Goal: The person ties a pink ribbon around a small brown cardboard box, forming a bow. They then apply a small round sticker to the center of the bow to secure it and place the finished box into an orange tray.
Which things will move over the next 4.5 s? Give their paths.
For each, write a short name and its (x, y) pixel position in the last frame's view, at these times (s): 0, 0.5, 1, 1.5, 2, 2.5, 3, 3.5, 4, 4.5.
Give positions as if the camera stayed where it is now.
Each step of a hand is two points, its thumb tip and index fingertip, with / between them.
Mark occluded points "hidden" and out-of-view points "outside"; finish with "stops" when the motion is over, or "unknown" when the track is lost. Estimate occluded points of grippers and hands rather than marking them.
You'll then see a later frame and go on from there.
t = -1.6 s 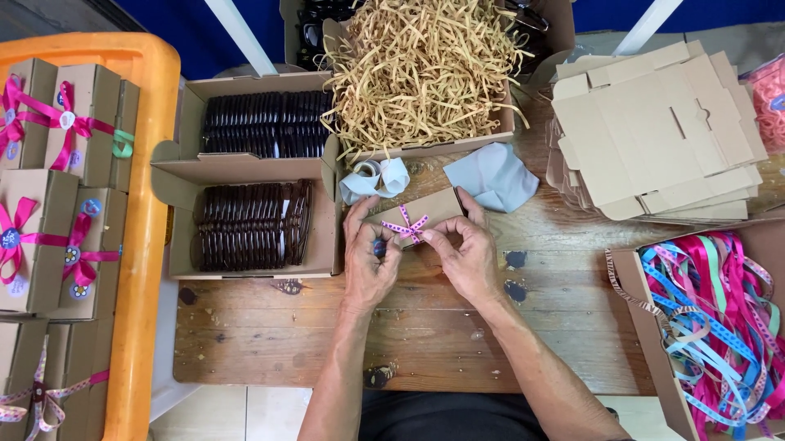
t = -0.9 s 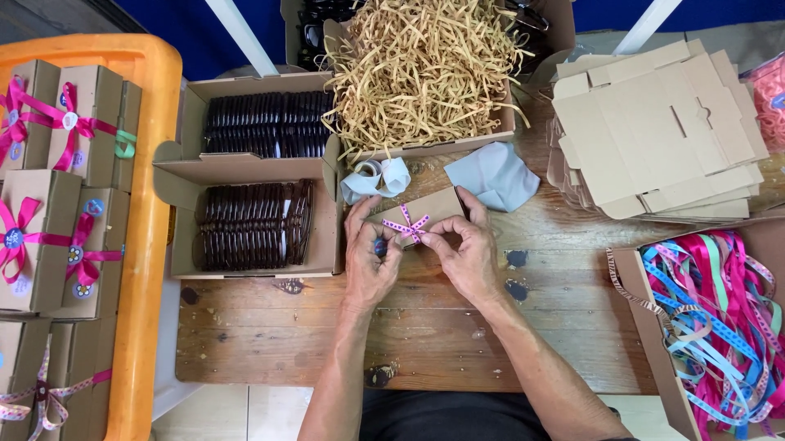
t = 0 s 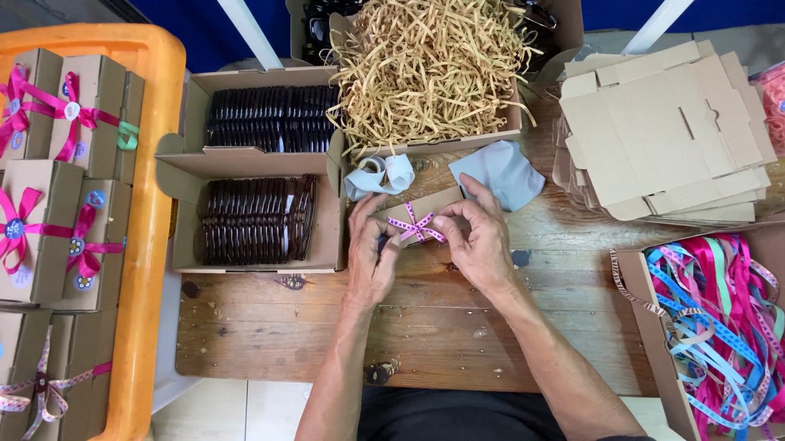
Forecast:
left hand: (397, 238)/(395, 240) (423, 226)/(389, 222) (421, 224)/(392, 221) (422, 224)/(392, 221) (422, 223)/(392, 220) (421, 222)/(390, 219) (419, 224)/(382, 205) (403, 219)/(387, 210) (410, 234)/(399, 227) (410, 239)/(396, 226)
right hand: (437, 214)/(441, 216) (431, 214)/(430, 220) (431, 213)/(428, 218) (431, 209)/(430, 209) (432, 209)/(431, 216) (429, 221)/(443, 224) (433, 227)/(440, 230) (448, 212)/(457, 206) (436, 236)/(447, 236) (454, 237)/(458, 231)

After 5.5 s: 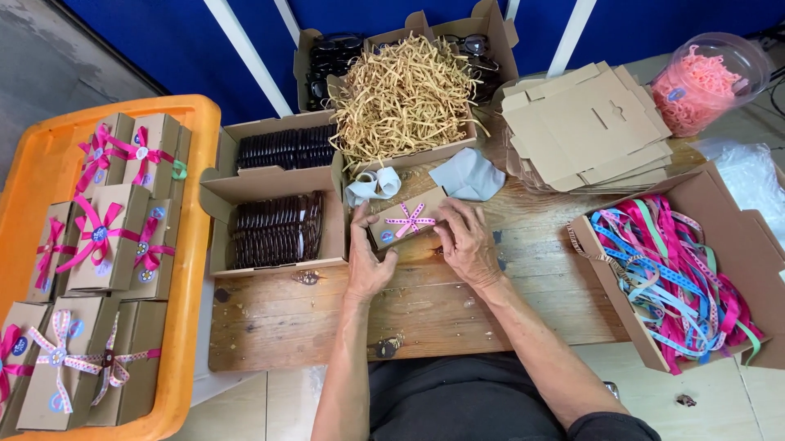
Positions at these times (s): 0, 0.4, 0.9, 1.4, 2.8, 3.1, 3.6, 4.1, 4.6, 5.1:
left hand: (397, 250)/(379, 222) (394, 236)/(376, 221) (382, 228)/(370, 215) (378, 223)/(377, 216) (373, 185)/(360, 171) (370, 179)/(362, 162) (368, 186)/(367, 166) (374, 182)/(365, 164) (379, 191)/(355, 161) (374, 185)/(356, 160)
right hand: (435, 225)/(437, 208) (440, 227)/(440, 214) (444, 227)/(445, 221) (445, 215)/(443, 213) (386, 182)/(380, 167) (384, 176)/(378, 160) (390, 170)/(385, 162) (385, 179)/(379, 161) (387, 180)/(379, 165) (384, 174)/(380, 160)

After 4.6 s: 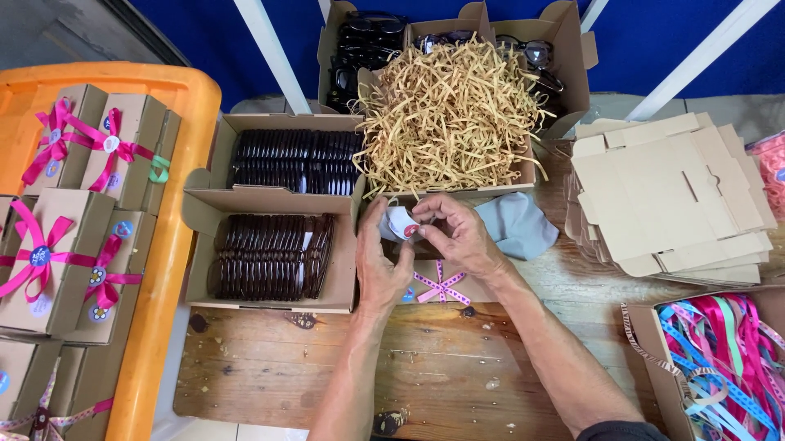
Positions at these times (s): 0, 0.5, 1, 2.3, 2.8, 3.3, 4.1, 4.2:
small round red sticker: (411, 230) (409, 219) (404, 225) hidden (395, 251) (404, 271) (428, 268) (437, 272)
left hand: (407, 241)/(384, 203) (402, 236)/(386, 203) (404, 237)/(399, 222) (386, 227)/(391, 217) (385, 256)/(392, 222) (398, 273)/(393, 219) (425, 265)/(395, 220) (430, 264)/(398, 224)
right hand: (419, 231)/(413, 212) (418, 224)/(416, 206) (413, 225)/(415, 215) (412, 224)/(408, 223) (415, 220)/(409, 215) (413, 244)/(406, 236) (427, 263)/(421, 249) (437, 265)/(432, 254)

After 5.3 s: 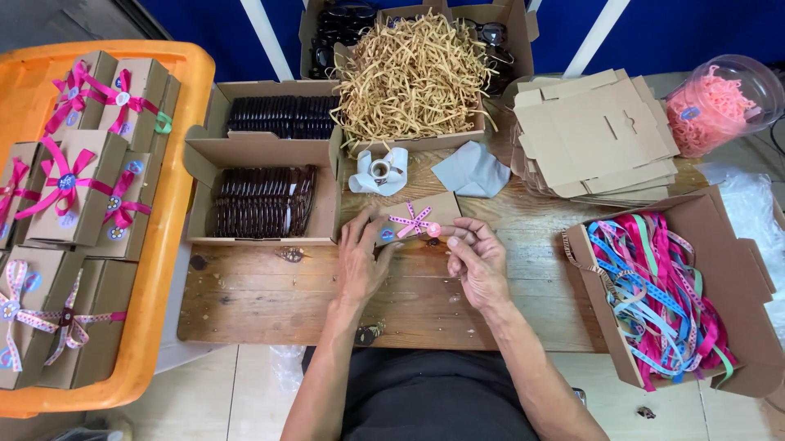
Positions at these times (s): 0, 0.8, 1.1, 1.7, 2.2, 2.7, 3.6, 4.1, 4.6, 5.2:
small round red sticker: (433, 229) (418, 222) stops
left hand: (400, 242)/(387, 217) (411, 255)/(400, 214) (410, 259)/(407, 218) (410, 262)/(414, 223) (406, 261)/(414, 226) (411, 257)/(399, 216) (412, 250)/(394, 206) stops
right hand: (451, 240)/(458, 222) (438, 245)/(444, 216) (437, 244)/(444, 216) (437, 243)/(443, 218) (437, 244)/(441, 220) (423, 232)/(417, 228) (420, 242)/(421, 214) (419, 240)/(416, 225) (404, 244)/(416, 220) (403, 267)/(414, 217)

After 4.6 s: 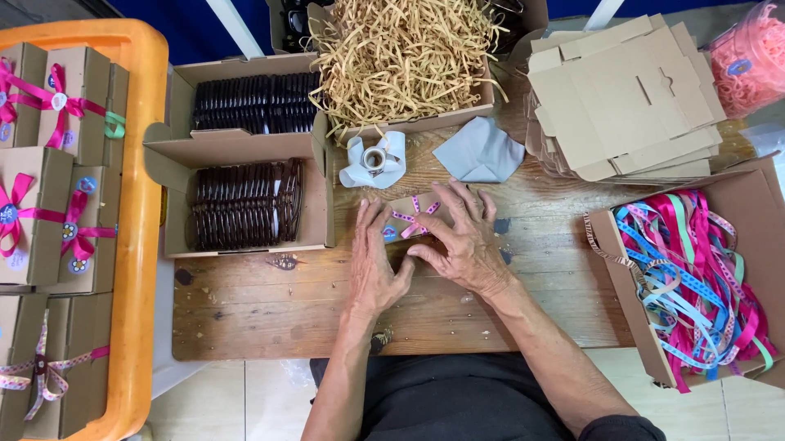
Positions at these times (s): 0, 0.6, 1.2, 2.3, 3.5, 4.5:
right hand: (405, 250)/(417, 220) (407, 275)/(415, 218) (408, 276)/(420, 222) (411, 269)/(429, 207) (409, 274)/(427, 228) (466, 228)/(466, 215)

